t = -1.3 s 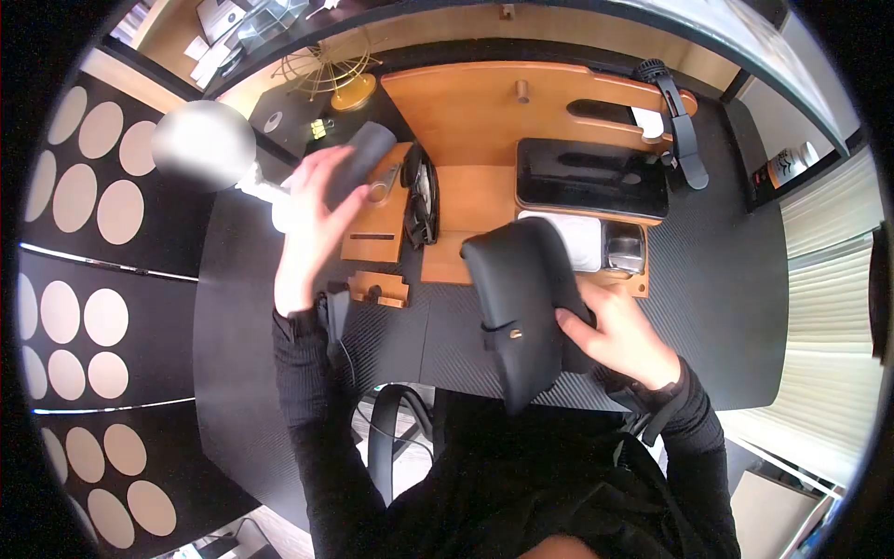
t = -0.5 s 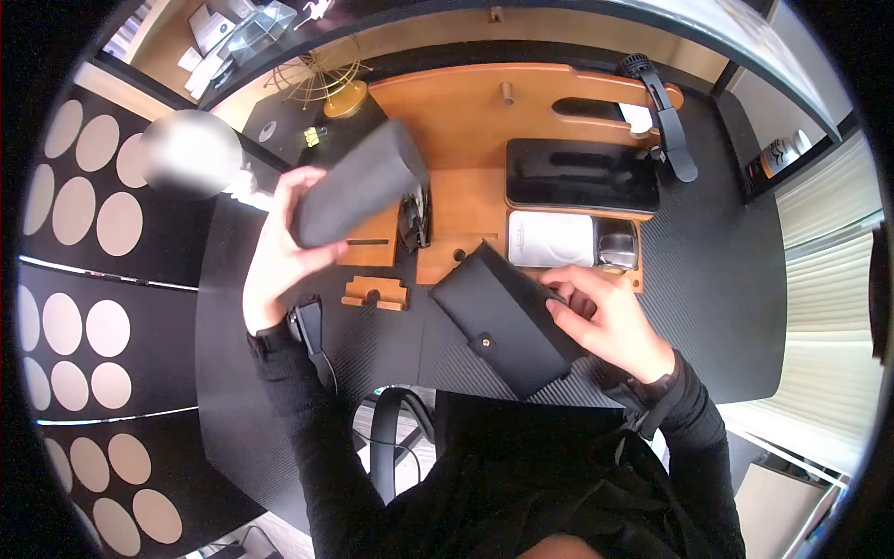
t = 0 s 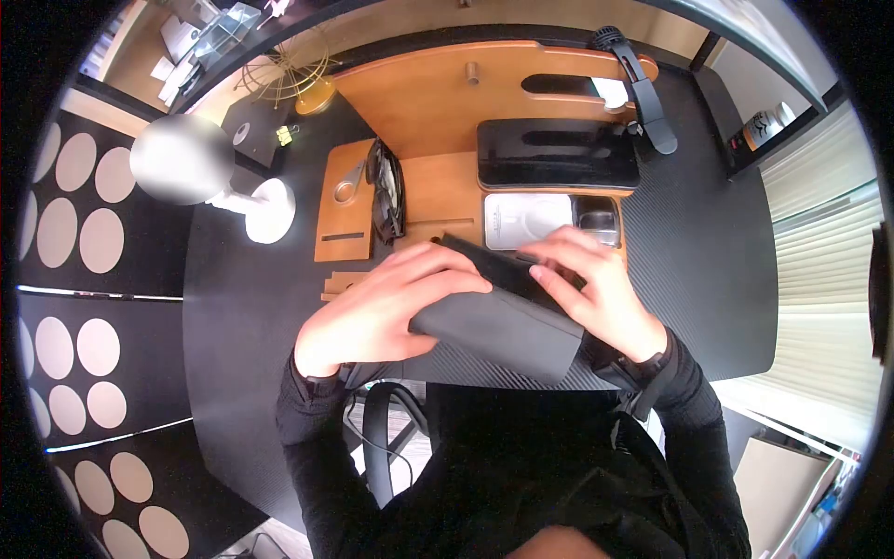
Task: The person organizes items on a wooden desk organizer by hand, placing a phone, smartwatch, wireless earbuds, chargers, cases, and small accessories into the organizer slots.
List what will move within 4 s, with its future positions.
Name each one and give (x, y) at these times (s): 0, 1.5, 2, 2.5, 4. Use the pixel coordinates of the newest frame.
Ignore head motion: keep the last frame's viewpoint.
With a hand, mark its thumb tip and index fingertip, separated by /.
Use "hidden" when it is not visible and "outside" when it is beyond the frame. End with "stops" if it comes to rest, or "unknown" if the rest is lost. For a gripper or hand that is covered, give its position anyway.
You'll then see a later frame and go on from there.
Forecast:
black leather glasses case with snap strap: (496, 271) (496, 320) (496, 321) (491, 327) (514, 328)
gray glasses case: (499, 328) (318, 189) stops
black sunglasses with cleaning cloth: (387, 191) (387, 191) (384, 191) (378, 183) (523, 291)
left hand: (427, 331)/(484, 289) (343, 204)/(312, 172) (391, 218)/(381, 171) (378, 212)/(372, 199) (516, 336)/(515, 265)
right hand: (538, 276)/(528, 260) (531, 311)/(521, 285) (531, 312)/(521, 284) (531, 314)/(520, 287) (558, 287)/(559, 276)

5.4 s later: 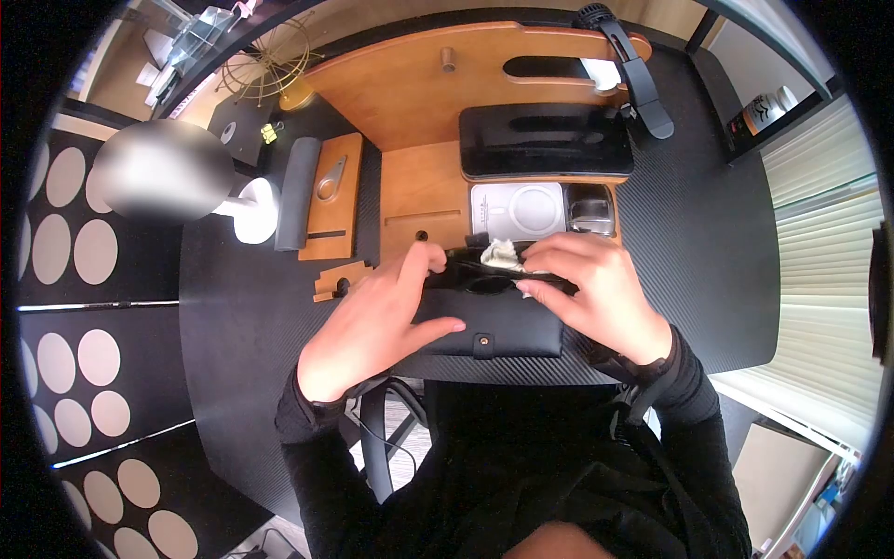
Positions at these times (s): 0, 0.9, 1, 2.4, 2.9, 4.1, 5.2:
black leather glasses case with snap strap: (497, 324) (492, 308) (488, 284) (501, 218) (470, 257) (477, 277) (478, 265)
black sunglasses with cleaning cloth: (494, 271) (479, 288) (476, 282) hidden hidden hidden hidden
left hand: (456, 325)/(439, 262) (455, 319)/(472, 303) (441, 318)/(461, 300) (471, 305)/(467, 275) (478, 280)/(489, 246) (468, 264)/(501, 252) (517, 337)/(523, 267)
right hand: (529, 284)/(536, 271) (512, 317)/(515, 296) (524, 300)/(520, 275) (541, 284)/(556, 206) (522, 344)/(492, 265) (513, 336)/(509, 304) (519, 298)/(534, 284)

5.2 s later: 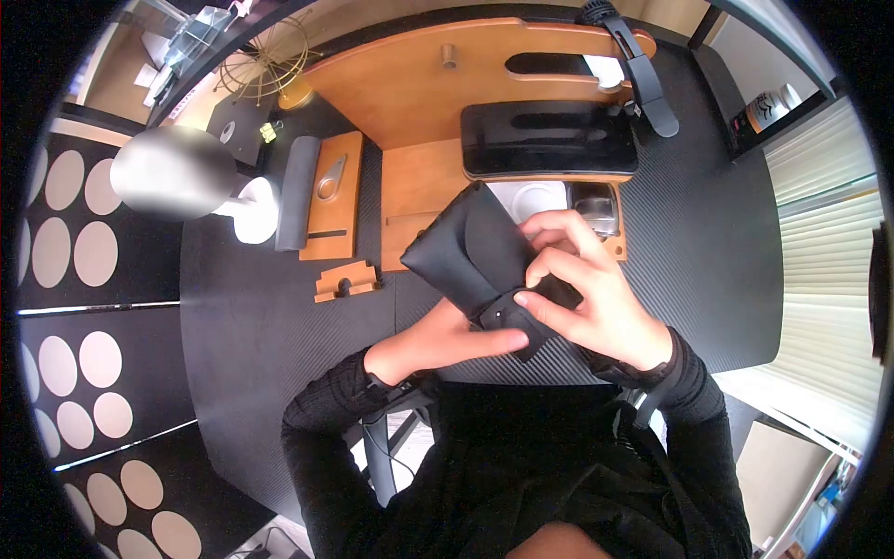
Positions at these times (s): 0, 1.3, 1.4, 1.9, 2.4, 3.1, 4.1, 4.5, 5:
black leather glasses case with snap strap: (482, 266) (342, 65) stops
gray glasses case: (296, 193) (296, 193) (296, 193) (298, 193) (338, 171) (382, 146) (392, 141) stops
metal key ring with fob: (330, 179) (330, 179) (330, 179) (330, 179) (332, 180) (334, 180) (329, 267) (363, 171) (466, 62)
left hand: (521, 337)/(528, 267) (339, 142)/(314, 129) (306, 158)/(284, 145) (311, 210)/(277, 183) (359, 223)/(316, 156) (341, 202)/(327, 174) (343, 302)/(355, 242) (365, 289)/(366, 198) (325, 297)/(324, 247)
right hand: (524, 299)/(539, 284) (524, 310)/(503, 241) (522, 314)/(500, 247) (493, 330)/(453, 281) (372, 150)/(374, 98) (388, 145)/(370, 94) (368, 304)/(359, 286) (408, 178)/(404, 162) (480, 71)/(485, 58)

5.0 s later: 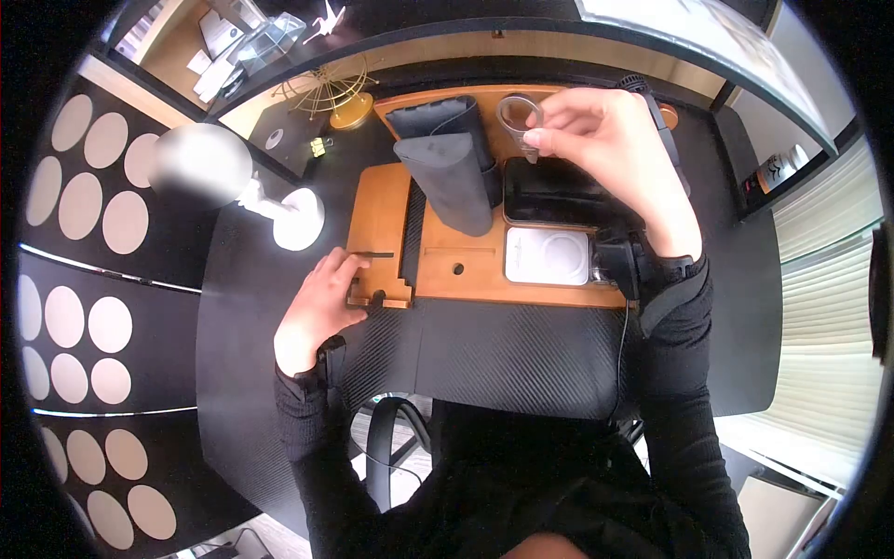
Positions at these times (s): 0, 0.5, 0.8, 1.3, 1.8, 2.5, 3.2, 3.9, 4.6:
flat wooden board with slot: (377, 218) (377, 218) (377, 218) (381, 215) (357, 223) (352, 221) (441, 205) (433, 200) (437, 190)
small notched wooden holder: (380, 292) (387, 287) (388, 286) (400, 334) (397, 340) (425, 344) (445, 283) (443, 264) (446, 262)
left hand: (358, 311)/(365, 265) (362, 300)/(370, 279) (364, 304)/(366, 289) (384, 241)/(360, 201) (366, 259)/(338, 197) (346, 241)/(339, 219) (412, 242)/(419, 220) (419, 236)/(419, 224) (424, 274)/(429, 203)
right hand: (533, 134)/(537, 122) (529, 143)/(546, 145) (459, 267)/(470, 253) (429, 336)/(433, 334) (423, 347)/(432, 345) (478, 347)/(479, 341) (487, 286)/(490, 287) (483, 279)/(483, 270) (487, 266)/(486, 256)

